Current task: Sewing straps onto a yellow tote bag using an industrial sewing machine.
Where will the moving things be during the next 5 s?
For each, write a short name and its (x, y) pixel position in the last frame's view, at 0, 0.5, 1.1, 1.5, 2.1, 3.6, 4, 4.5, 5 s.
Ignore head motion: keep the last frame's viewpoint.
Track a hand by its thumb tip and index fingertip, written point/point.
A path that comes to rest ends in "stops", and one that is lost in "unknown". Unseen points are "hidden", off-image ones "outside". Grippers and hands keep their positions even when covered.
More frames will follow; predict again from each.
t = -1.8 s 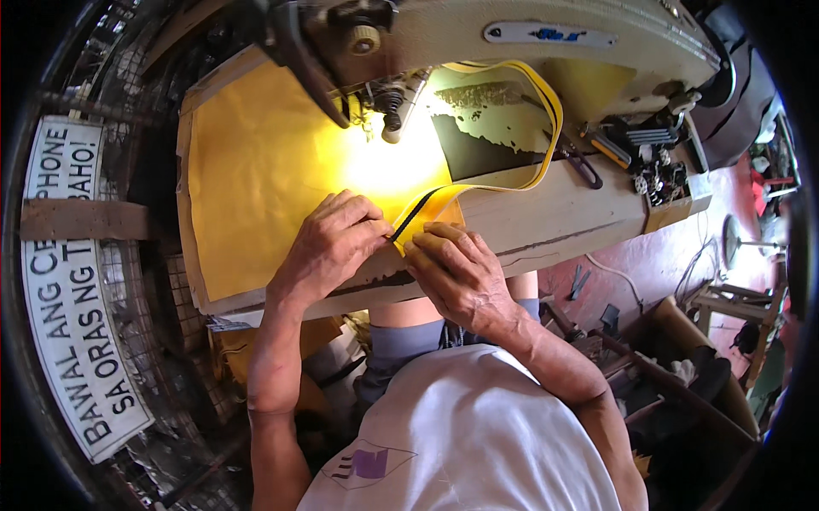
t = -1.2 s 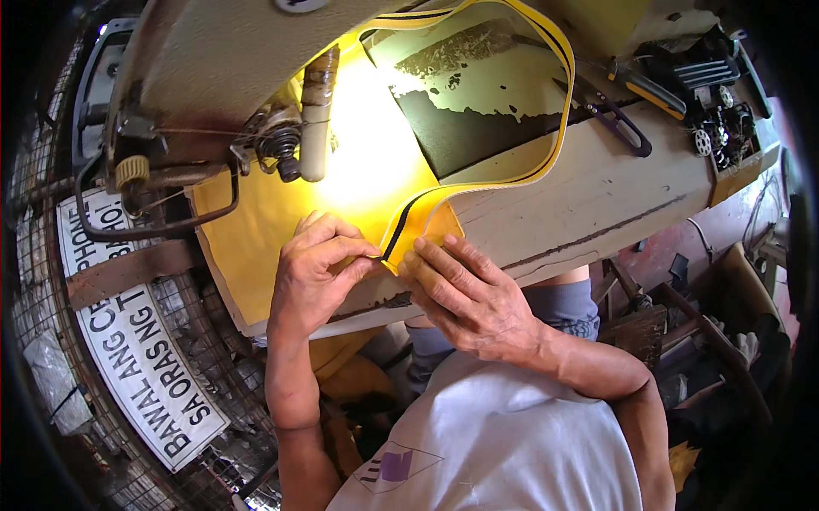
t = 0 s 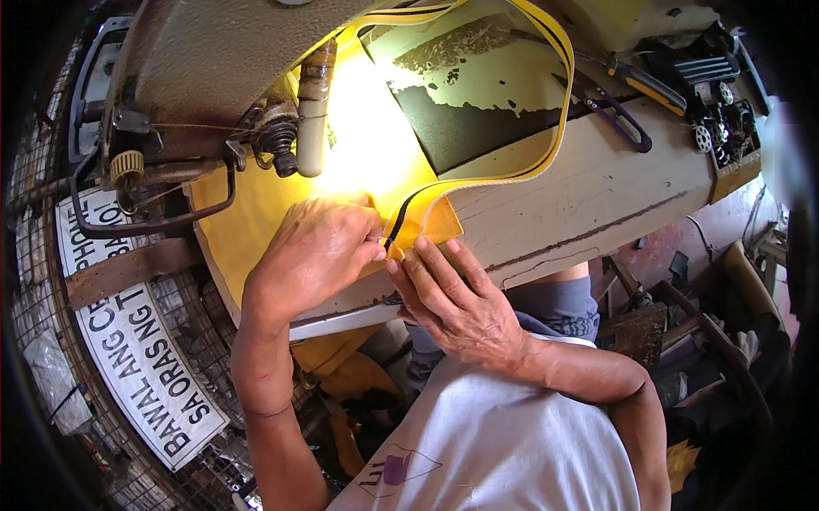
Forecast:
yellow tote bag fabric panel: (294, 192) (279, 187) (264, 206) (245, 213) (245, 213) (241, 220) (239, 216) stops
yellow strap with black stripe: (566, 102) (567, 82) (553, 66) (536, 46) (537, 44) (384, 167) (373, 173) (365, 174) (431, 64)
left hand: (380, 248)/(365, 240) (378, 250)/(352, 232) (382, 264)/(393, 236) (397, 258)/(394, 233) (372, 222)/(381, 215) (381, 251)/(345, 207) (383, 256)/(343, 209) (383, 254)/(343, 207) (382, 249)/(343, 204)
right hand: (412, 311)/(396, 259) (407, 312)/(399, 259) (437, 283)/(404, 247) (436, 255)/(407, 233) (398, 219)/(386, 185) (383, 150)/(372, 150) (372, 158)/(363, 150) (371, 159)/(352, 152) (359, 157)/(343, 154)

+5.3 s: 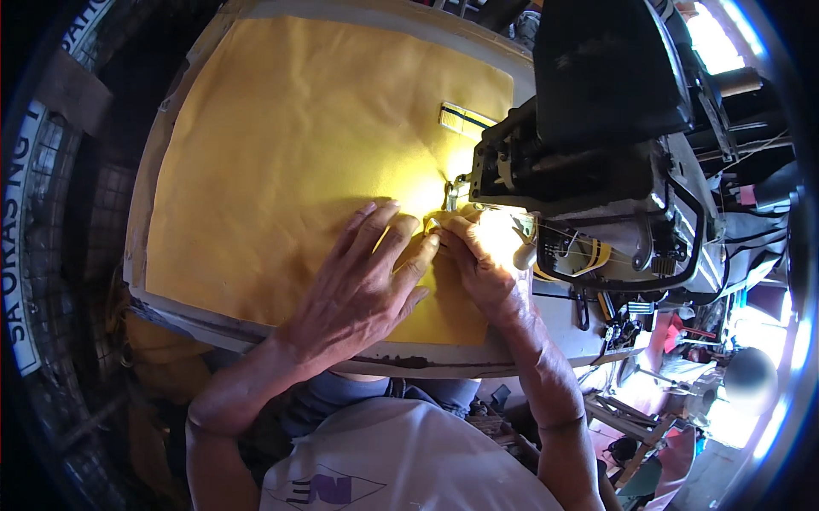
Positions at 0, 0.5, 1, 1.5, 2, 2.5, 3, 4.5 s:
yellow tote bag fabric panel: (326, 172) (349, 170) (357, 171) (366, 172) (367, 176) (361, 175) (363, 172) (350, 173)
yellow strap with black stripe: (595, 258) (601, 258) (605, 258) (607, 261) (609, 254) (606, 250) (606, 246) (606, 240)
left hand: (412, 295)/(427, 240) (408, 288)/(424, 243) (402, 282)/(421, 234) (409, 257)/(424, 244) (418, 248)/(438, 232) (414, 252)/(428, 224) (416, 240)/(434, 217) (418, 227)/(437, 211)
right hand: (446, 231)/(445, 220) (466, 238)/(468, 227) (450, 227)/(456, 212) (452, 239)/(466, 216) (472, 248)/(469, 226) (469, 239)/(480, 227) (470, 227)/(477, 219) (463, 229)/(472, 214)

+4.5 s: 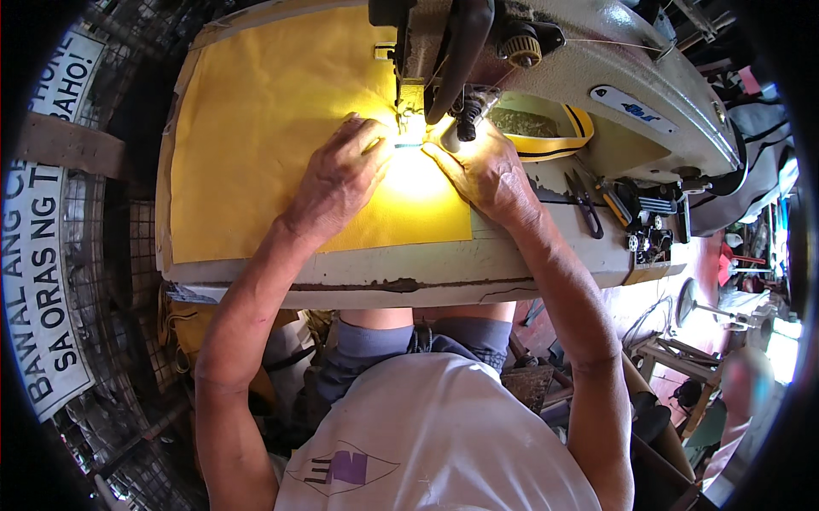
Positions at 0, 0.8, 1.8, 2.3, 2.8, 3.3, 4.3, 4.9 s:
yellow tote bag fabric panel: (305, 128) (315, 124) (315, 122) (307, 122) (313, 116) (312, 103) stops
yellow strap with black stripe: (582, 130) (582, 131) (584, 131) (581, 132) (572, 134) (559, 130) (557, 128) (548, 130)
left hand: (387, 163)/(400, 143) (390, 178)/(400, 148) (384, 178)/(391, 150) (383, 183)/(390, 149) (384, 188)/(392, 154) (385, 174)/(397, 140) (384, 164)/(397, 131) (391, 156)/(404, 130)
right hand: (435, 156)/(439, 140) (449, 172)/(434, 147) (627, 216)/(641, 199) (527, 205)/(535, 175) (441, 182)/(428, 155) (458, 188)/(462, 166) (721, 99)/(717, 101) (723, 211)/(731, 201)

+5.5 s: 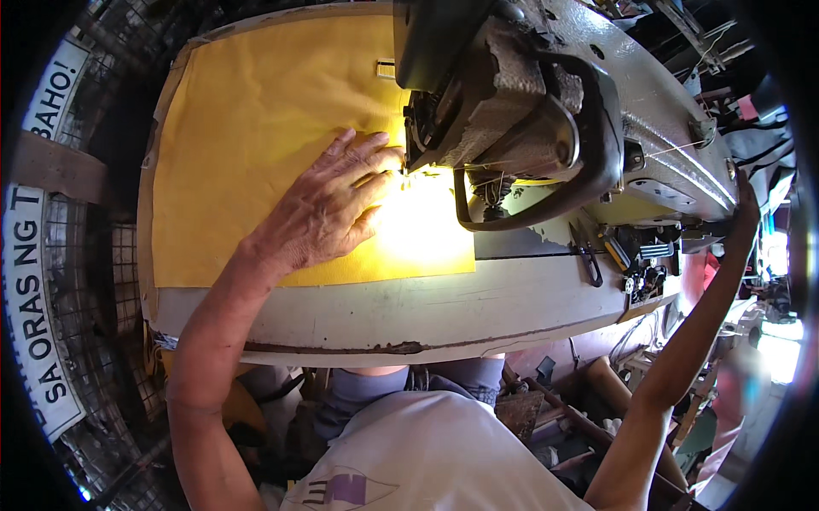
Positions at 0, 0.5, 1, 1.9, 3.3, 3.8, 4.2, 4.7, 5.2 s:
yellow tote bag fabric panel: (305, 141) (298, 157) (348, 260) (376, 270) (375, 276) (374, 272) (363, 269) (349, 272) (350, 266)
yellow strap with black stripe: (537, 181) (562, 177) (325, 17) (300, 134) (299, 133) (303, 119) (324, 39) (321, 24) (327, 23)
dark-handled thread snips: (587, 257) (587, 257) (587, 257) (462, 189) (441, 189) (447, 187) (451, 209) (440, 209) hidden
left hand: (377, 211)/(394, 181) (381, 212)/(394, 179) (424, 235)/(397, 191) (380, 199)/(387, 188) (381, 204)/(394, 189) (382, 203)/(393, 188) (360, 187)/(373, 157) (381, 227)/(391, 202) (381, 239)/(394, 201)
right hand: (744, 183)/(738, 169) (721, 234)/(712, 222) (702, 233)/(711, 230) (465, 196)/(472, 186) (455, 194)/(457, 184) (461, 203)/(468, 193) (462, 220)/(475, 222) (442, 209)/(445, 197) (525, 242)/(529, 219)

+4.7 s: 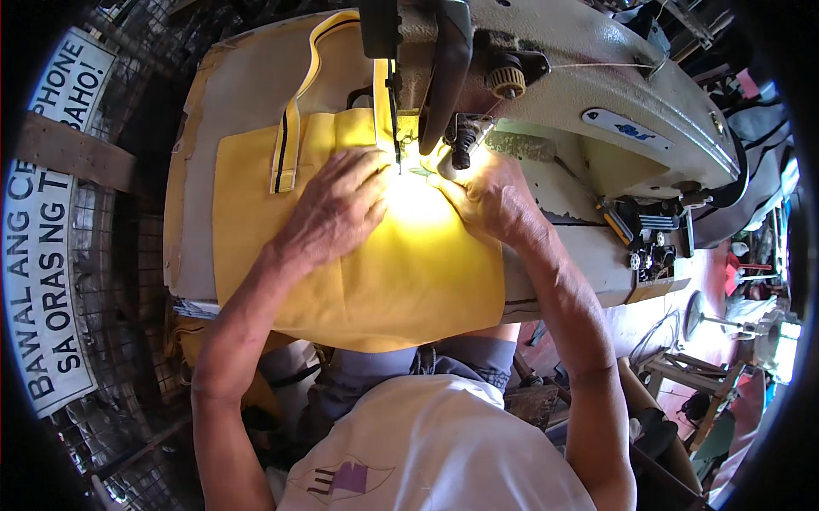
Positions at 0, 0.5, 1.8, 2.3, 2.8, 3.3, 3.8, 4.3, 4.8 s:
yellow tote bag fabric panel: (361, 236) (363, 231) (359, 220) (362, 219) (367, 221) (366, 217) (481, 259) (495, 238) (486, 238)
yellow strap with black stripe: (335, 22) (340, 21) (357, 7) (355, 6) (362, 4) outside (218, 140) (208, 209) (202, 221)
dark-handled thread snips: (448, 183) hidden (598, 254) stops
black sewing machine handwheel: (736, 172) (736, 172) (740, 174) (741, 176) (749, 189) stops
left hand: (391, 196)/(400, 173) (392, 208)/(403, 173) (393, 196)/(407, 151) (391, 192)/(405, 144) (398, 191)/(411, 144) (392, 187)/(407, 132) (445, 207)/(403, 158) (432, 211)/(411, 172) (440, 220)/(412, 173)
right hand: (451, 184)/(454, 174) (530, 214)/(532, 191) (731, 125)/(726, 105) (737, 149)/(736, 140) (727, 211)/(733, 209) (473, 343)/(477, 308) (611, 281)/(604, 247) (603, 191)/(614, 150) (625, 219)/(638, 173)

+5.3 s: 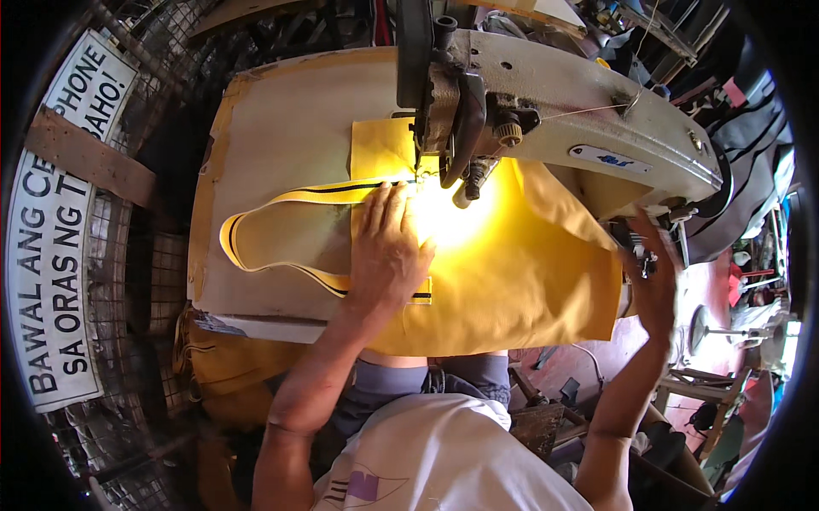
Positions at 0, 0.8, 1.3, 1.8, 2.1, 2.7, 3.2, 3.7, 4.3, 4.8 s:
yellow tote bag fabric panel: (484, 262) (477, 256) (473, 255) (474, 254) (477, 255) (468, 227) (442, 202) (439, 201) stops
yellow strap with black stripe: (229, 239) (233, 230) (232, 227) (232, 221) (230, 218) (321, 361) (450, 377) (472, 364) (473, 362) (467, 368)
left hand: (431, 236)/(417, 192) (423, 234)/(409, 178) (424, 234)/(411, 172) (405, 208)/(404, 165) (406, 136)/(407, 112) (378, 157)/(380, 135) (407, 232)/(403, 170) (424, 248)/(409, 183) (420, 240)/(408, 179) (418, 232)/(410, 170)
right hand: (629, 248)/(643, 206) (707, 121)/(705, 115) (724, 153)/(715, 133) (714, 248)/(718, 233) (599, 327)/(614, 316) (545, 221)/(533, 191) (461, 263)/(467, 218) (464, 263)/(476, 210) (707, 202)/(710, 174) (711, 132)/(707, 119)

